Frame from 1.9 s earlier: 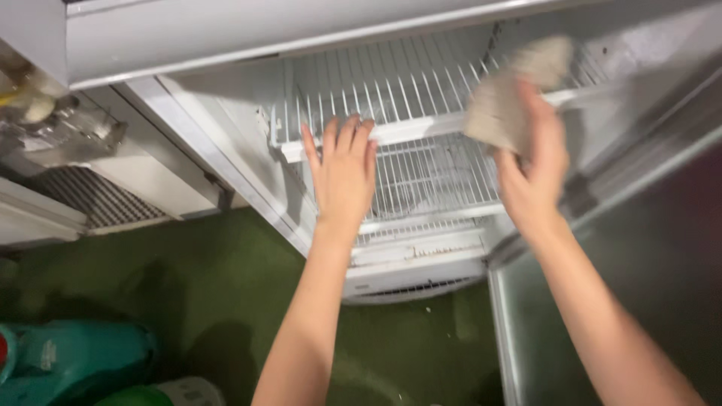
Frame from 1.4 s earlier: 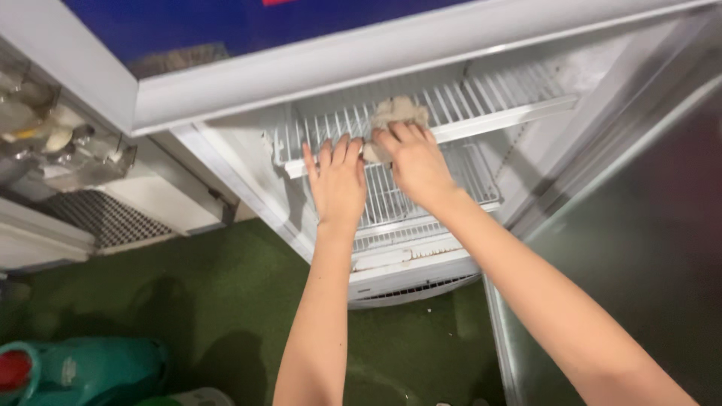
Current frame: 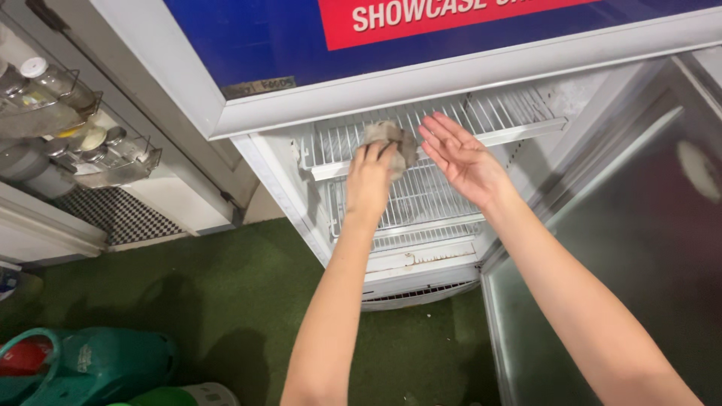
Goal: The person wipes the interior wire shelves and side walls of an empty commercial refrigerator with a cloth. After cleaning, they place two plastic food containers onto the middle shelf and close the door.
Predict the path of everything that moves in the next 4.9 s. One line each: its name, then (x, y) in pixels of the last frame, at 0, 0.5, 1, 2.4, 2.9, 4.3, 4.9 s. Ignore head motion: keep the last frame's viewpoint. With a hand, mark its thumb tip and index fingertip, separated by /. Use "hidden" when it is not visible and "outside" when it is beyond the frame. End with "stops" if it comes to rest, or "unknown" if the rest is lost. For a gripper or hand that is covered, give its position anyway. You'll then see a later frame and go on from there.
beige cleaning cloth: (388, 143) (350, 157) (310, 156) (315, 159) (397, 143) (440, 147) (511, 137)
left hand: (389, 173)/(394, 145) (361, 172)/(344, 154) (344, 137)/(332, 126) (350, 132)/(347, 124) (379, 139)/(372, 129) (368, 146)/(348, 132) (365, 144)/(347, 128)
right hand: (453, 138)/(436, 116) (449, 142)/(451, 126) (445, 145)/(442, 134) (440, 147)/(441, 136) (422, 148)/(428, 123) (437, 159)/(433, 146) (516, 166)/(504, 129)

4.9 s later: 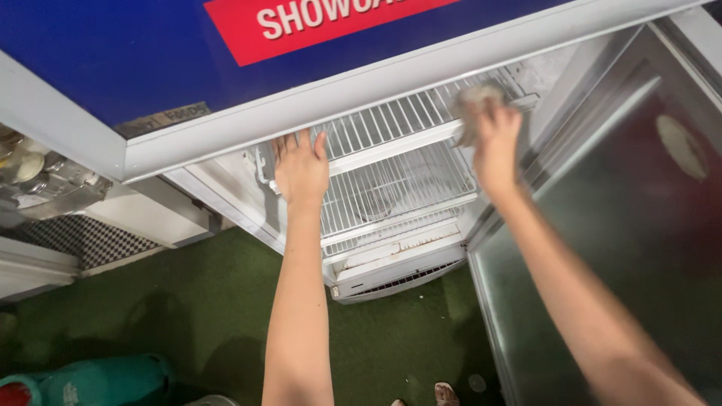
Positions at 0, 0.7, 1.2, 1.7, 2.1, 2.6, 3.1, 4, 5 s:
beige cleaning cloth: (476, 111) (448, 118) (357, 167) (393, 143) (266, 179) (322, 207) (314, 209) (252, 216) (286, 227)
left hand: (322, 134)/(301, 119) (318, 131)/(299, 119) (319, 133)/(299, 119) (309, 141)/(302, 118) (273, 216)/(263, 198) (266, 198)/(298, 187) (317, 202)/(308, 193) (214, 170)/(228, 136) (219, 165)/(231, 142)
right hand: (484, 140)/(468, 102) (460, 146)/(438, 108) (381, 185)/(359, 163) (393, 166)/(388, 134) (290, 187)/(267, 168) (334, 193)/(319, 165) (327, 207)/(322, 183) (255, 213)/(258, 187) (282, 218)/(280, 203)

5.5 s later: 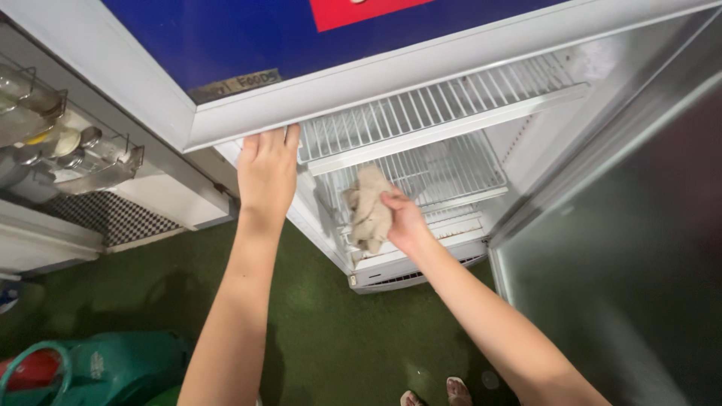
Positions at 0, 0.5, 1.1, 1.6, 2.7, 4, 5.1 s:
beige cleaning cloth: (369, 208) (494, 108) (472, 110) (472, 114) (550, 87) (577, 57) (540, 107)
left hand: (284, 149)/(289, 118) (375, 152)/(369, 124) (380, 138)/(372, 110) (384, 128)/(372, 107) (421, 110)/(414, 83) (424, 118)/(416, 102) (425, 117)/(417, 104)
right hand: (382, 192)/(374, 182) (489, 111)/(509, 83) (478, 120)/(462, 90) (468, 126)/(462, 98) (565, 110)/(562, 72) (584, 74)/(573, 58) (559, 116)/(531, 104)

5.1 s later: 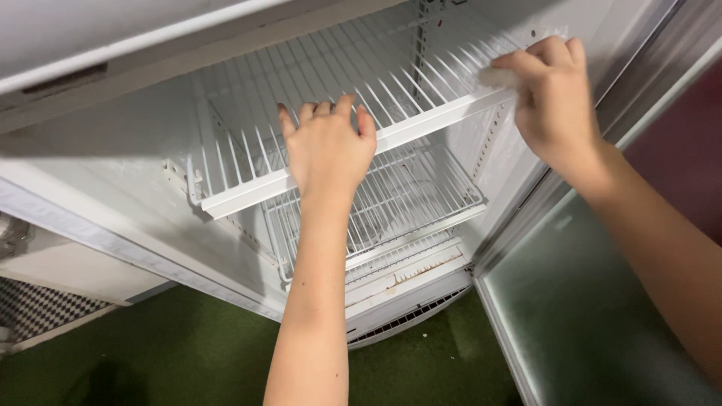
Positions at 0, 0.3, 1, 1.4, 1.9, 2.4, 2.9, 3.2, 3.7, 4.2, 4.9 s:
beige cleaning cloth: (501, 78) (436, 118) (496, 160) (451, 222) (359, 260) (458, 220) (367, 253) (354, 270) (358, 267) (406, 262) (495, 261)
left hand: (358, 111)/(347, 99) (358, 111)/(347, 100) (354, 111)/(342, 101) (360, 111)/(347, 104) (359, 114)/(347, 107) (360, 118)/(347, 111) (358, 123)/(346, 112) (359, 123)/(348, 112) (356, 121)/(345, 110) (359, 124)/(345, 104) (342, 226)/(338, 173)
right hand: (527, 87)/(488, 75) (473, 136)/(434, 102) (506, 156)/(515, 127) (446, 223)/(447, 210) (350, 268)/(351, 253) (462, 237)/(448, 212) (370, 253)/(364, 249) (337, 276)/(339, 259) (358, 285)/(346, 264) (425, 247)/(405, 244) (512, 250)/(491, 238)

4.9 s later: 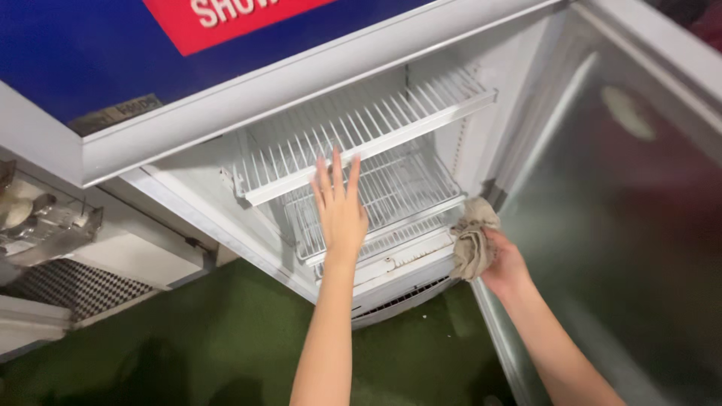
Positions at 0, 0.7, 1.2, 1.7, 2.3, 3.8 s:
beige cleaning cloth: (473, 238) (503, 272) (520, 306) (428, 317) (369, 242) (315, 151)
left hand: (354, 201)/(354, 161) (452, 269)/(449, 250) (522, 299)/(515, 273) (417, 300)/(416, 268) (352, 241)/(347, 219) (291, 215)/(275, 171)
right hand: (486, 229)/(472, 221) (523, 263)/(515, 242) (538, 316)/(544, 275) (445, 350)/(471, 279) (374, 264)/(378, 211) (287, 128)/(295, 132)

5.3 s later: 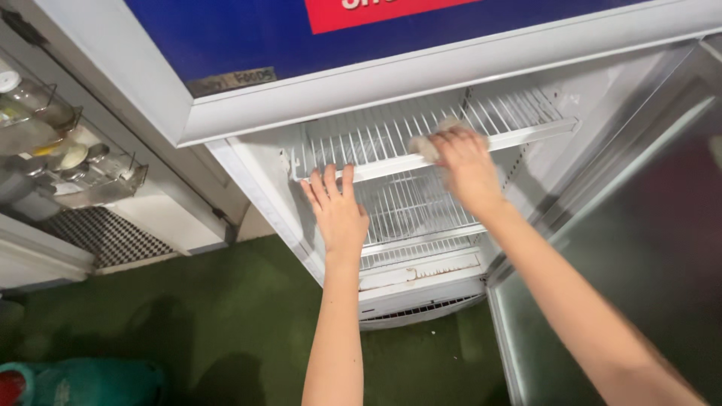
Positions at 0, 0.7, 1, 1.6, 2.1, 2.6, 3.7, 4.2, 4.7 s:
beige cleaning cloth: (438, 140) (515, 121) (485, 125) (465, 136) (469, 133) (457, 140) (378, 162) (329, 178) (318, 174)
left hand: (355, 207)/(347, 166) (354, 185)/(350, 154) (359, 184)/(354, 154) (356, 184)/(357, 158) (358, 185)/(356, 157) (355, 191)/(356, 161) (345, 234)/(328, 204) (346, 188)/(326, 162) (312, 181)/(310, 161)
right hand: (440, 161)/(431, 135) (515, 130)/(515, 112) (466, 138)/(460, 123) (464, 147)/(463, 136) (443, 148)/(439, 135) (453, 148)/(444, 134) (363, 186)/(347, 153) (381, 180)/(367, 164) (433, 161)/(430, 139)

